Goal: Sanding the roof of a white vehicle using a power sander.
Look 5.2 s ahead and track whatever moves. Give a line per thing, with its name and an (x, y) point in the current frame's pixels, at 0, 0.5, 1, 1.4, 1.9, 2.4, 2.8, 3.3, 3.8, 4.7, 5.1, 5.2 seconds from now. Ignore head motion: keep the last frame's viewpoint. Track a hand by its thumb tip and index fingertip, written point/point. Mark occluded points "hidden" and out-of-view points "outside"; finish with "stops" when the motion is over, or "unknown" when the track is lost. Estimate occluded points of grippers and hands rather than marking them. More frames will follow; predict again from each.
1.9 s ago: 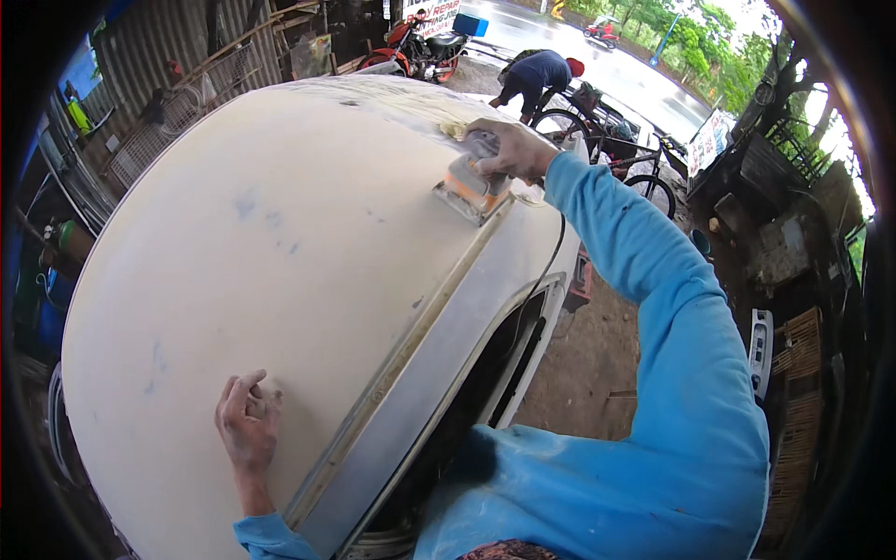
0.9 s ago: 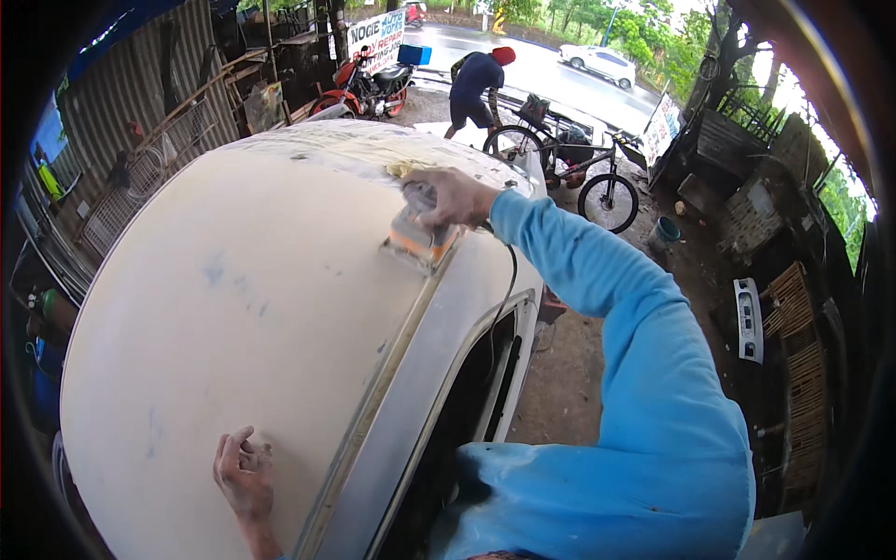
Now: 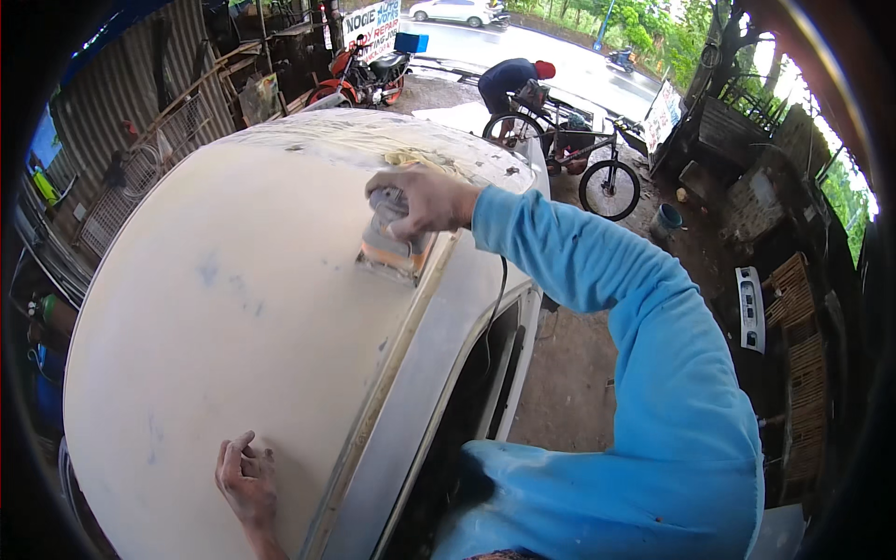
orange and grey corded power sander: (393, 239) (410, 220) (443, 187) (323, 301) (265, 520) (187, 410) (238, 287) (122, 309) (204, 193) (265, 176) (275, 157) (283, 159)
left hand: (267, 458)/(253, 437) (271, 455)/(255, 436) (272, 454)/(255, 435) (249, 443)/(221, 421) (284, 527)/(209, 513) (168, 384)/(135, 371) (227, 269)/(206, 228) (116, 282)/(96, 271) (205, 176)/(194, 152) (269, 165)/(267, 136) (280, 144)/(275, 115) (288, 146)/(284, 116)
right hand: (397, 226)/(375, 192) (411, 210)/(398, 174) (439, 172)/(436, 145) (299, 278)/(298, 225) (386, 454)/(336, 392) (348, 523)/(297, 494) (313, 345)/(289, 313) (315, 341)/(287, 304) (319, 345)/(289, 317) (319, 343)/(290, 319) stops

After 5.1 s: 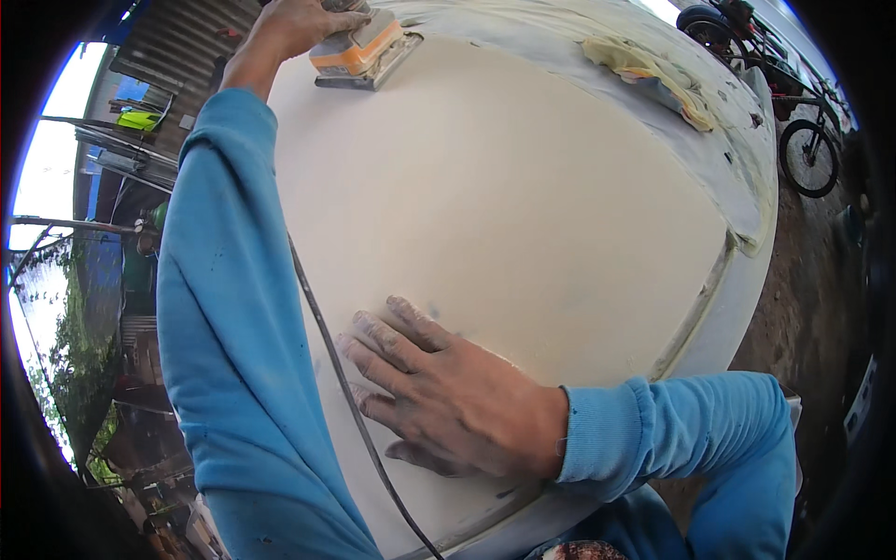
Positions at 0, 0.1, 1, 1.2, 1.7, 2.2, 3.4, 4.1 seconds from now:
orange and grey corded power sander: (358, 45) (370, 47) (453, 40) (447, 33) (500, 54) (420, 33) (318, 81) (353, 50)
left hand: (360, 24)/outside (372, 24)/outside (467, 14)/outside (462, 5)/outside (506, 26)/outside (432, 9)/outside (304, 61)/(287, 16) (339, 22)/outside
right hand: (393, 445)/(363, 388) (394, 443)/(364, 389) (393, 437)/(363, 383) (393, 429)/(368, 377) (385, 427)/(361, 377) (379, 413)/(371, 375) (391, 429)/(363, 369) (402, 424)/(365, 372)

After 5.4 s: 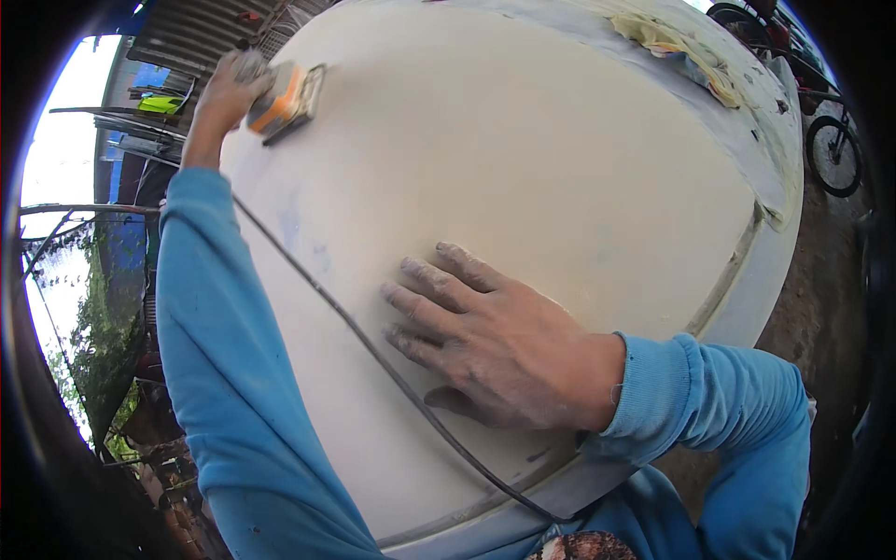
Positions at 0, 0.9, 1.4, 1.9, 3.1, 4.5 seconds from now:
orange and grey corded power sander: (280, 98) (381, 40) (284, 114) (226, 220) (259, 209) (279, 227)
left hand: (268, 77)/(240, 50) (379, 10)/outside (273, 92)/(234, 68) (208, 198)/(187, 182) (228, 191)/(205, 159) (250, 204)/(216, 152)
right hand: (437, 392)/(399, 330) (432, 382)/(395, 320) (438, 378)/(401, 322) (433, 378)/(403, 320) (474, 313)/(461, 201) (586, 279)/(592, 150)

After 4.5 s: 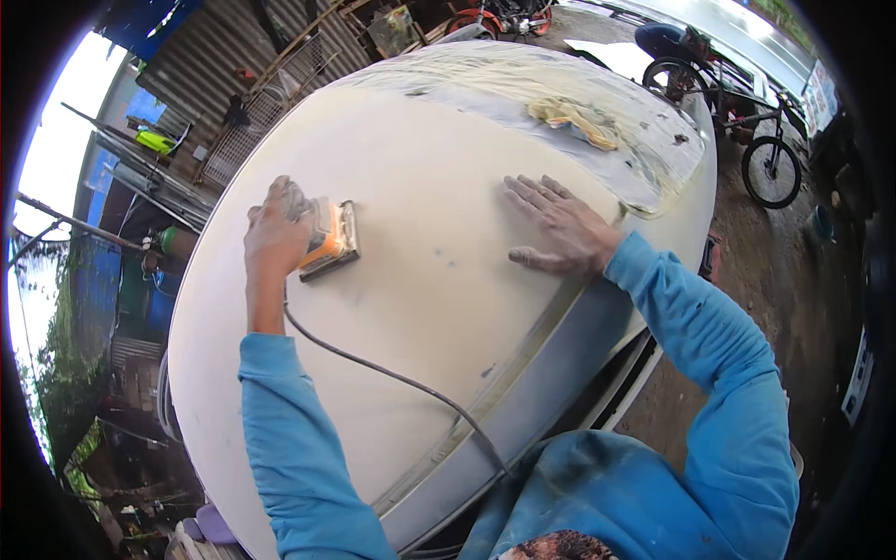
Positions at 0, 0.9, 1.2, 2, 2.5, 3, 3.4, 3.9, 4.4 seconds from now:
orange and grey corded power sander: (319, 234) (477, 171) (336, 239) (582, 180) (542, 248) (496, 336) (563, 231) (281, 397) (248, 384)
left hand: (304, 214)/(281, 175) (479, 144)/(458, 97) (329, 217)/(300, 178) (591, 160)/(586, 107) (529, 246)/(536, 173) (471, 342)/(490, 267) (556, 221)/(558, 151) (261, 406)/(228, 367) (231, 377)/(204, 353)
right hand: (514, 254)/(512, 187) (598, 283)/(595, 262) (597, 280)/(593, 262) (596, 279)/(593, 260) (600, 274)/(594, 256) (602, 273)/(598, 256) (604, 271)/(598, 253) (603, 267)/(598, 253) (611, 260)/(604, 249)

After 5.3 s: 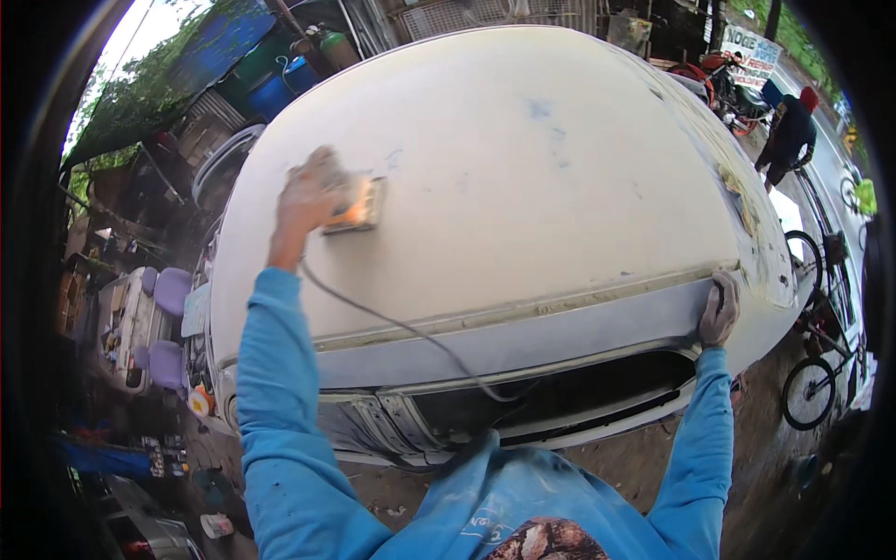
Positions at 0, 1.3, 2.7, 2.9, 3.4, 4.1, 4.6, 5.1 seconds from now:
orange and grey corded power sander: (349, 200) (362, 280) (491, 127) (403, 109) (304, 150) (594, 89) (394, 88) (256, 210)
left hand: (338, 189)/(324, 149) (354, 282)/(335, 226) (285, 355)/(271, 345) (276, 348)/(263, 338) (267, 357)/(261, 346) (272, 354)/(266, 345) (279, 353)/(269, 342) (290, 350)/(273, 336)
right hand: (718, 288)/(717, 276) (717, 281)/(716, 270) (468, 84)/(489, 82) (373, 87)/(381, 82) (284, 132)/(292, 124) (578, 52)/(584, 52) (372, 72)/(373, 60) (237, 206)/(232, 193)

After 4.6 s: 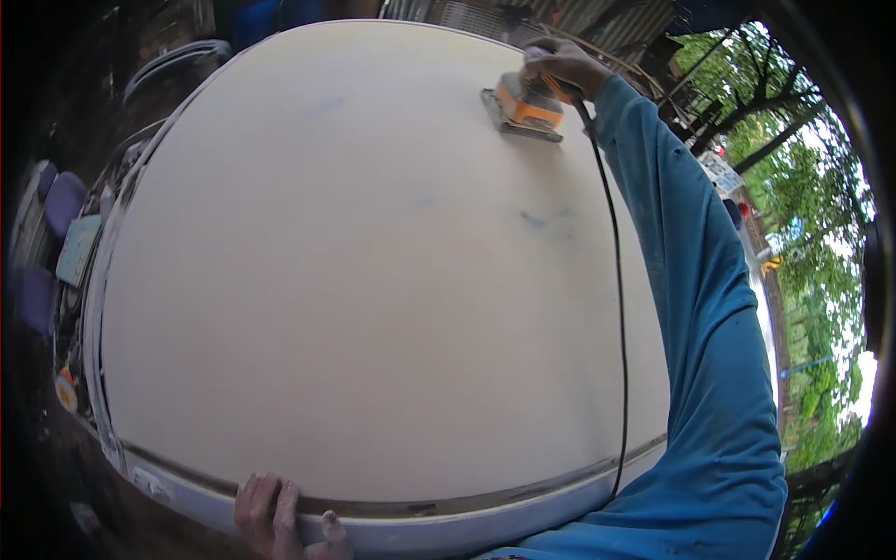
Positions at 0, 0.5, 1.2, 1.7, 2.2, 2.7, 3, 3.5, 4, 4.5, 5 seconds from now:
orange and grey corded power sander: (528, 104) (257, 168) (133, 406) (464, 371) (607, 403) (222, 428) (185, 421) (507, 466) (686, 398) (626, 451) (574, 436)
left hand: (324, 510)/(289, 484) (331, 494)/(297, 473) (327, 482)/(316, 494) (289, 488)/(284, 493) (267, 501)/(266, 504) (245, 510)/(243, 508) (240, 500)/(240, 496) (223, 489)/(230, 480) (219, 478)/(220, 464) (233, 472)/(234, 462) (238, 467)/(237, 457)
right hand: (525, 69)/(521, 52) (227, 144)/(220, 110) (106, 421)/(83, 374) (508, 356)/(454, 277) (643, 399)/(635, 353) (198, 419)/(154, 368) (155, 417)/(119, 370) (541, 451)/(489, 432) (705, 399)/(707, 369) (642, 448)/(638, 431) (598, 421)/(576, 394)

